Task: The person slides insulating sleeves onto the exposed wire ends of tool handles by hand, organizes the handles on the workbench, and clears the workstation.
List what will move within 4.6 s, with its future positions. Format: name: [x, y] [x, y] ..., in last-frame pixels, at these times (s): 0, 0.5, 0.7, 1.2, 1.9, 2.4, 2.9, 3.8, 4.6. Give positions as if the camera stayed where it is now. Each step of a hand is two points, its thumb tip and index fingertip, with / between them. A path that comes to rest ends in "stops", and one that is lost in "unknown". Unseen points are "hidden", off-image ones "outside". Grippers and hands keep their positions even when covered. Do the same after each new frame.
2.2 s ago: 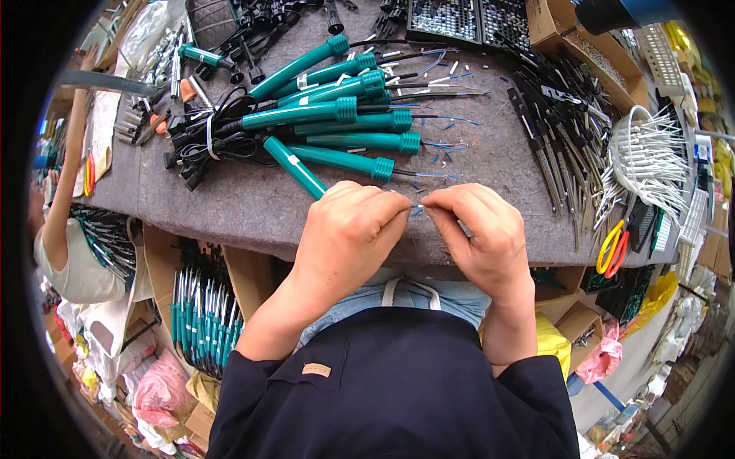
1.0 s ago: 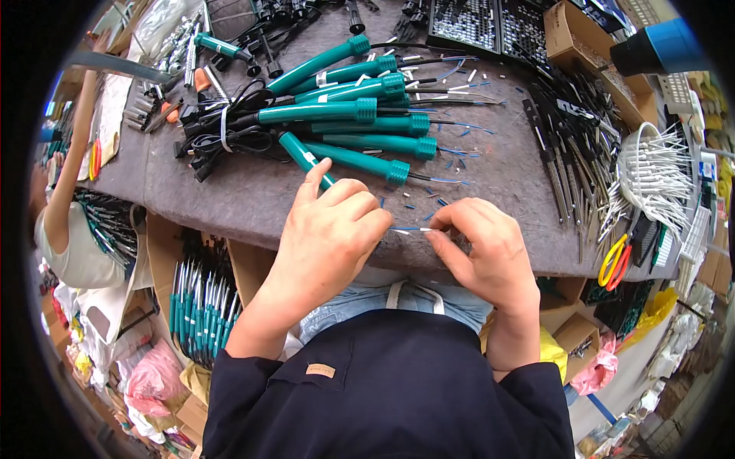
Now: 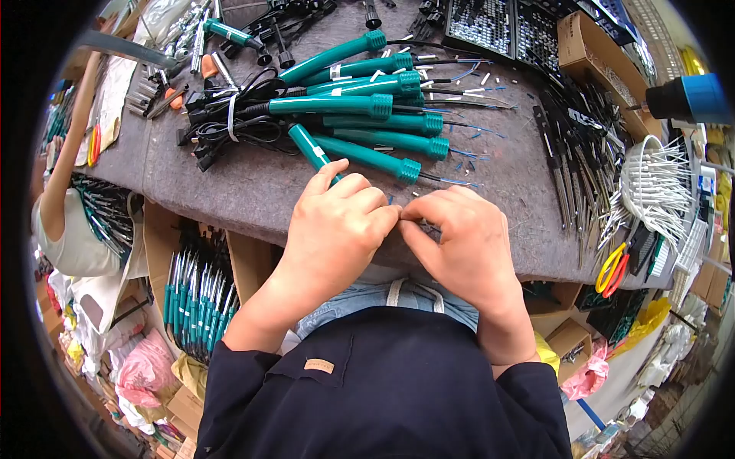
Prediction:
teal tool handle with wires: [370, 158] [373, 173] [379, 177] [343, 157] [350, 160] [353, 162] [351, 162] [348, 158] [354, 162]
small white insulating sleeve: [403, 238] [387, 245] [387, 245] hidden hidden hidden hidden hidden hidden
left hand: [381, 228]/[393, 208] [365, 226]/[362, 158] [369, 220]/[363, 167] [426, 215]/[435, 201] [455, 205]/[462, 200] [456, 212]/[459, 210] [454, 210]/[455, 210] [453, 197]/[450, 188] [457, 205]/[452, 200]
right hand: [409, 226]/[413, 211] [391, 161]/[385, 152] [396, 162]/[397, 157] [493, 188]/[499, 175] [489, 204]/[487, 201] [494, 208]/[488, 203] [489, 208]/[486, 201] [477, 208]/[483, 186] [491, 201]/[496, 178]

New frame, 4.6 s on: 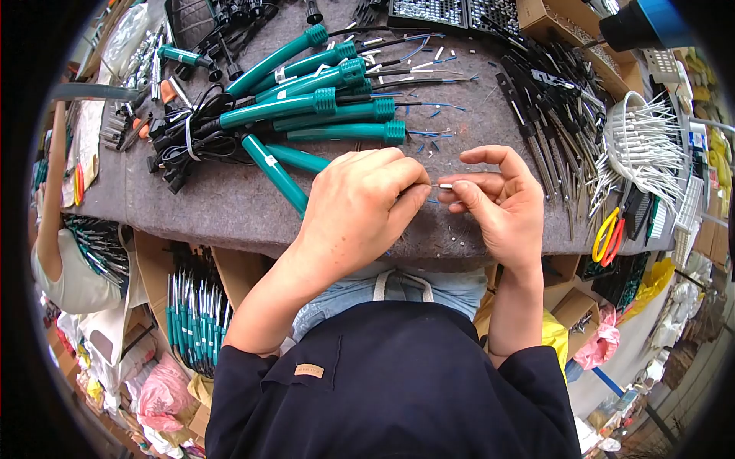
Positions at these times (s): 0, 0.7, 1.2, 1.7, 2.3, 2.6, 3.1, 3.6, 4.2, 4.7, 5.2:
teal tool handle with wires: [305, 162] [304, 161] [291, 157] [300, 164] stops
teal tool handle with wires: [347, 132] [347, 132] [347, 132] [299, 133] [311, 142] [309, 144] [307, 145] [310, 146] [322, 150] stops
small white insulating sleeve: [446, 186] [437, 191] [413, 192] [397, 204] stops
small white insulating sleeve: hidden hidden hidden hidden [455, 64] [468, 147] [455, 155] hidden hidden hidden hidden
left hand: [419, 190]/[413, 186] [413, 198]/[411, 186] [386, 194]/[387, 186] [392, 157]/[402, 139] [422, 157]/[428, 146] [432, 155]/[428, 147] [432, 159]/[428, 148] [426, 160]/[420, 152] [412, 182]/[409, 175] [417, 169]/[411, 157] [425, 163]/[425, 152]
right hand: [457, 181]/[461, 156] [446, 189]/[457, 160] [432, 195]/[438, 171] [466, 129]/[477, 110] [461, 68]/[468, 62] [475, 150]/[474, 141] [461, 158]/[462, 153] [432, 175]/[440, 171] [421, 74]/[425, 66] [439, 84]/[446, 77] [464, 158]/[459, 144]

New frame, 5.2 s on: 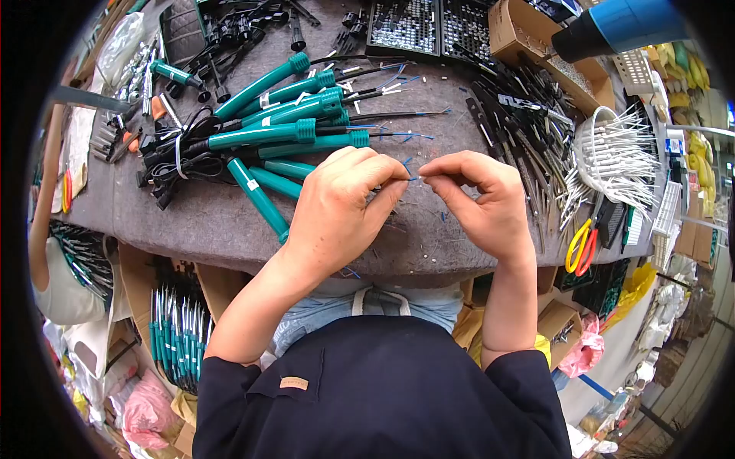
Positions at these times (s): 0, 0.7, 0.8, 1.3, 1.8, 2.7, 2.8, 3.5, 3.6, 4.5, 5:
teal tool handle with wires: [316, 145] [316, 145] [316, 145] [316, 145] [301, 148] [275, 155] [279, 155] [295, 157] stops
small white insulating sleeve: hidden hidden hidden hidden hidden hidden [421, 112] [454, 159] [451, 160] [436, 157] [442, 153]
left hand: [396, 186]/[396, 176] [399, 191]/[402, 182] [399, 193]/[402, 184] [365, 193]/[371, 181] [360, 163]/[359, 147] [375, 156]/[369, 156] [383, 157]/[378, 157] [419, 166]/[417, 157] [420, 163]/[417, 157] [419, 153]/[416, 150] [414, 136]/[409, 137]
right hand: [432, 181]/[427, 168] [430, 189]/[427, 175] [430, 191]/[426, 176] [409, 198]/[419, 191] [395, 203]/[405, 191] [410, 104]/[416, 99] [433, 113]/[435, 112] [461, 156]/[457, 153] [460, 157]/[456, 154] [441, 158]/[439, 156] [402, 178]/[408, 164]

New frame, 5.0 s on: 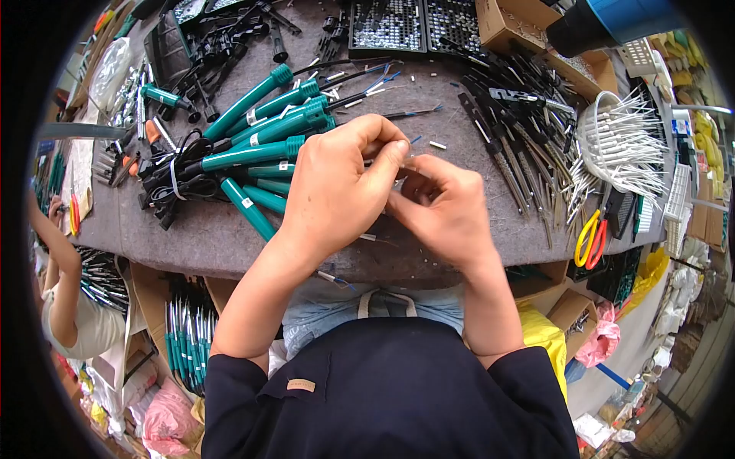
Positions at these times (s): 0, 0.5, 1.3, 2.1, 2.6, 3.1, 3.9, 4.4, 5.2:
teal tool handle with wires: [280, 171] [283, 171] [282, 172] [281, 171] [281, 172] [273, 173] [267, 180] [260, 172] hidden
teal tool handle with wires: [255, 155] [255, 155] [255, 155] [255, 155] [255, 155] [255, 155] [255, 155] [247, 159] [236, 160]
small white insulating sleeve: [433, 156] [440, 152] [434, 153] [438, 154] [435, 155] [428, 172] [404, 174] [387, 176] [387, 176]
small white insulating sleeve: [438, 146] hidden hidden hidden hidden hidden hidden hidden [383, 132]
left hand: [399, 142]/[396, 143] [405, 165]/[400, 158] [406, 166]/[402, 162] [405, 165]/[402, 162] [406, 166]/[402, 162] [394, 184]/[394, 167] [365, 207]/[373, 194] [351, 146]/[353, 143] [352, 146]/[351, 144]
right hand: [393, 185]/[399, 169] [440, 143]/[438, 148] [442, 145]/[433, 147] [447, 147]/[439, 148] [445, 154]/[437, 148] [436, 166]/[433, 169] [388, 201]/[396, 191] [361, 108]/[361, 100] [394, 125]/[388, 125]

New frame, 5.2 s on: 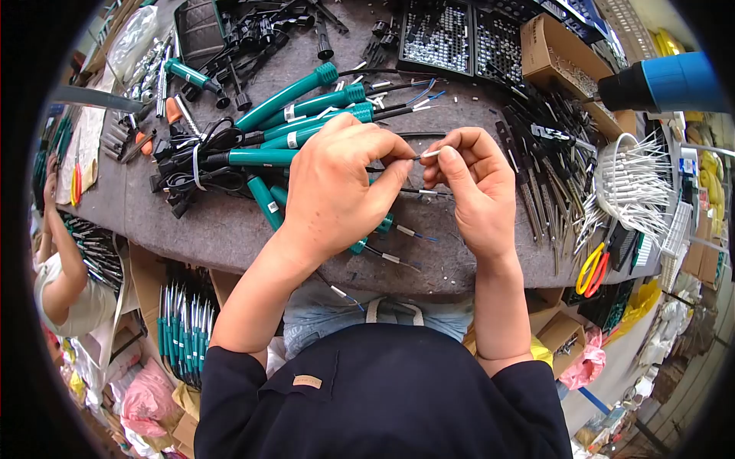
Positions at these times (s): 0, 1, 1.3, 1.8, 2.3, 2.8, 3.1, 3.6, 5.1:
small white insulating sleeve: hidden hidden hidden hidden hidden [441, 147] [421, 161] [423, 156] hidden
left hand: [401, 163]/[400, 161] [396, 156]/[396, 145] [390, 179]/[389, 173] [394, 180]/[392, 176] [395, 180]/[393, 176] [400, 169]/[403, 160] [401, 168]/[402, 156] [403, 168]/[403, 157] [373, 170]/[380, 154]
right hand: [444, 149]/[437, 147] [391, 177]/[404, 171] [415, 174]/[422, 156] [383, 94]/[399, 90] [383, 92]/[397, 88] [440, 151]/[445, 133] [432, 158]/[430, 148] [432, 158]/[433, 149] [398, 168]/[400, 159]

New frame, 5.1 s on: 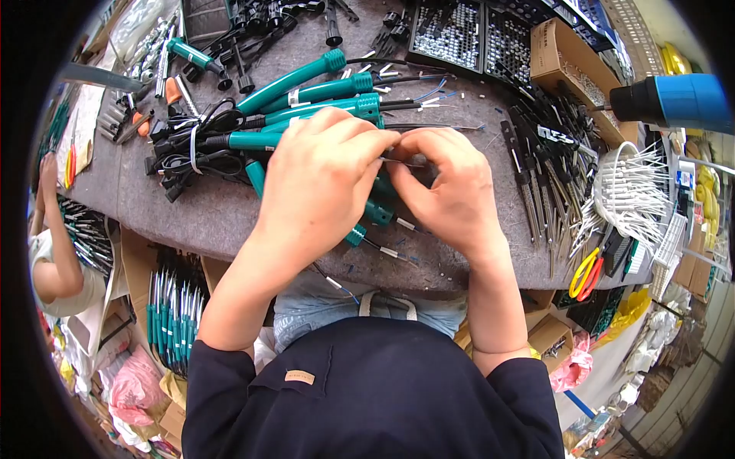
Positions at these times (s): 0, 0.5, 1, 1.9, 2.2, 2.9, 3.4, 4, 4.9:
teal tool handle with wires: [258, 180] [264, 179] [289, 215] stops
teal tool handle with wires: [264, 141] [298, 173] stops
teal tool handle with wires: [348, 108] [348, 108] [348, 108] [348, 108] [344, 122] [327, 156] stops
teal tool handle with wires: [322, 92] [322, 92] [322, 92] [322, 92] [348, 90] [335, 108] [344, 118] stops
teal tool handle with wires: [291, 80] [291, 80] [291, 80] hidden hidden hidden [312, 60] [301, 71] [285, 88]
small white insulating sleeve: [333, 282] [359, 266] stops
left hand: [377, 161]/[385, 145] [317, 260]/[328, 236] [393, 110]/[386, 92] [374, 50]/[378, 58] [358, 80]/[348, 68] [345, 73]/[340, 79] [306, 86]/[304, 88] [323, 97]/[320, 89] [343, 77]/[345, 77]
right hand: [402, 160]/[405, 151] [452, 149]/[455, 138] [460, 111]/[464, 103] [449, 147]/[455, 139] [453, 133]/[459, 118] [452, 150]/[456, 136] stops

